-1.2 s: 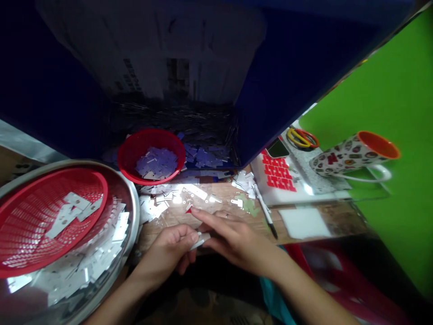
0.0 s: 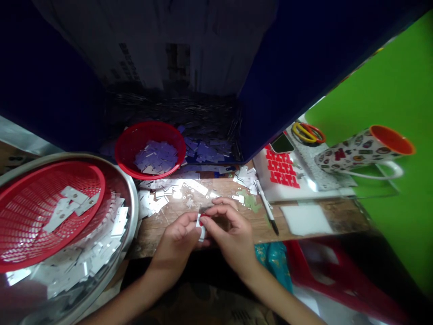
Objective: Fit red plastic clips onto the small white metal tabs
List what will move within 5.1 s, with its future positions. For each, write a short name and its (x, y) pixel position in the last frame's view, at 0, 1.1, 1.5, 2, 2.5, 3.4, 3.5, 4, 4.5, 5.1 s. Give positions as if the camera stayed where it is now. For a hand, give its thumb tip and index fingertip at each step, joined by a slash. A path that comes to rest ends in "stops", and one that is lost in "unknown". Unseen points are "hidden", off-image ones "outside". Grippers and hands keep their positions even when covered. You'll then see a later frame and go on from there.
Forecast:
small red plastic clip: (202, 217) (203, 214) (202, 215) (199, 216) (197, 220) (200, 217) (200, 217) (200, 217) (200, 214) (199, 229)
left hand: (207, 223)/(208, 220) (207, 221)/(207, 216) (205, 222)/(207, 215) (204, 220)/(205, 219) (200, 224)/(203, 218) (205, 223)/(206, 225) (205, 223)/(205, 224) (205, 222)/(205, 227) (203, 222)/(204, 223) (203, 231)/(204, 235)
right hand: (206, 216)/(207, 215) (205, 216)/(207, 214) (204, 216)/(205, 214) (204, 219)/(204, 218) (206, 230)/(195, 223) (207, 211)/(205, 213) (207, 211)/(205, 213) (208, 210)/(206, 211) (212, 206)/(208, 197) (193, 217)/(204, 227)

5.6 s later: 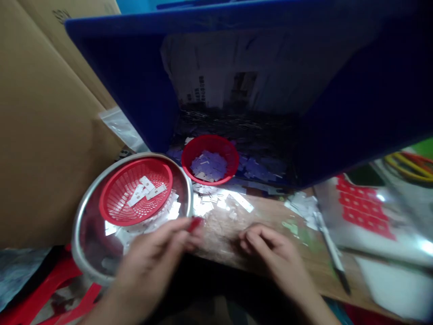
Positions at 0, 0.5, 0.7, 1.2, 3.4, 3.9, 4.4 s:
right hand: (247, 231)/(245, 246) (282, 226)/(277, 225) (278, 224)/(275, 222) (270, 216)/(270, 220) (270, 139)/(275, 136) unknown

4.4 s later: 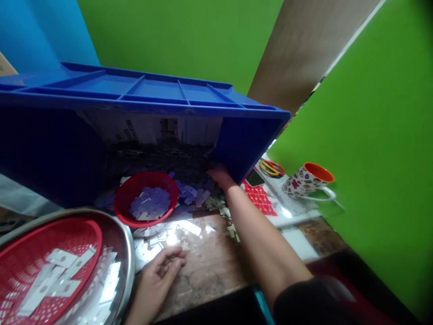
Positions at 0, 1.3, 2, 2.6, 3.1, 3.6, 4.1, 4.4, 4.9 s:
heap of white metal tabs: (216, 194) (197, 243) (201, 247) (192, 238) stops
small stack of white metal tabs: hidden hidden hidden (206, 285) (172, 293) (170, 293) (170, 300) (168, 304) (184, 286)
white metal tab: hidden hidden hidden hidden (176, 257) (183, 244) (84, 305) hidden hidden
left hand: (180, 259)/(182, 252) (189, 272)/(192, 266) (184, 292)/(190, 284) (191, 269)/(198, 260) (165, 285)/(169, 276) (166, 282)/(171, 276) (169, 294)/(174, 283) (167, 308)/(172, 286) (179, 276)/(185, 259)
right hand: (204, 167)/(207, 165) (203, 215)/(197, 205) (222, 241)/(222, 236) (206, 263)/(207, 267) (185, 254)/(185, 251) (192, 243)/(191, 240) (134, 265)/(131, 249) (172, 266)/(171, 264) (200, 290)/(194, 292)

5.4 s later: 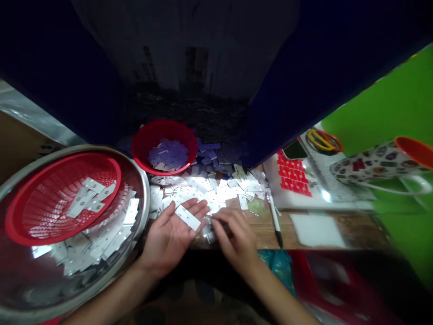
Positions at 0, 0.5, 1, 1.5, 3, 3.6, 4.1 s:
white metal tab: (209, 219) (207, 204) (181, 217) (178, 219) hidden hidden hidden
white metal tab: hidden hidden (209, 225) (206, 207) hidden hidden hidden
white metal tab: hidden hidden hidden hidden (206, 218) (208, 213) (158, 224)
left hand: (178, 201)/(195, 197) (183, 210)/(194, 207) (174, 203)/(188, 196) (175, 206)/(186, 198) (177, 200)/(192, 194) (177, 200)/(188, 192) unknown
right hand: (218, 221)/(214, 217) (216, 208)/(217, 211) (204, 227)/(211, 224) (210, 211)/(213, 215) (211, 216)/(211, 216) (208, 209)/(214, 215) (172, 231)/(176, 239)

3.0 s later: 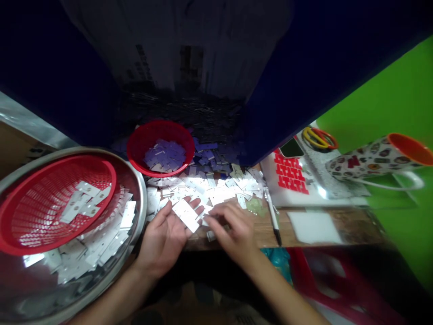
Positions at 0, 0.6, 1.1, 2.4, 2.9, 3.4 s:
white metal tab: (205, 219) (206, 214) (156, 228) hidden hidden hidden
white metal tab: hidden hidden hidden hidden (211, 216) (215, 196)
right hand: (210, 217)/(210, 218) (206, 210)/(213, 216) (170, 235)/(174, 243) (199, 232)/(202, 226) (211, 219)/(216, 216) (221, 202)/(224, 205)

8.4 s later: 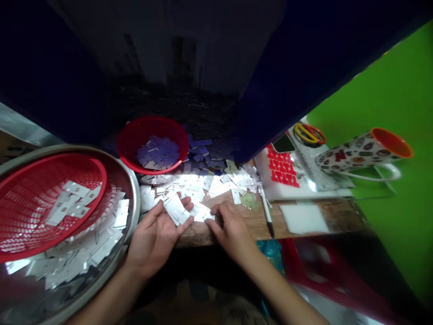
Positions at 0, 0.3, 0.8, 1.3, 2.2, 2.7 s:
small stack of white metal tabs: (176, 209) (176, 209) (177, 209) (172, 205) (187, 214) (185, 212)
white metal tab: (205, 211) (207, 210) (207, 206) (177, 230) hidden hidden
white metal tab: (201, 218) (201, 218) (201, 218) (201, 218) (211, 216) (187, 214)
left hand: (166, 200)/(177, 190) (166, 200)/(180, 191) (167, 199)/(177, 187) (165, 203)/(183, 197) (177, 203)/(190, 192) (176, 203)/(188, 193)
right hand: (210, 218)/(211, 214) (212, 213)/(214, 212) (218, 210)/(219, 209) (161, 237)/(151, 237) (229, 229)/(220, 231) (224, 210)/(218, 205)

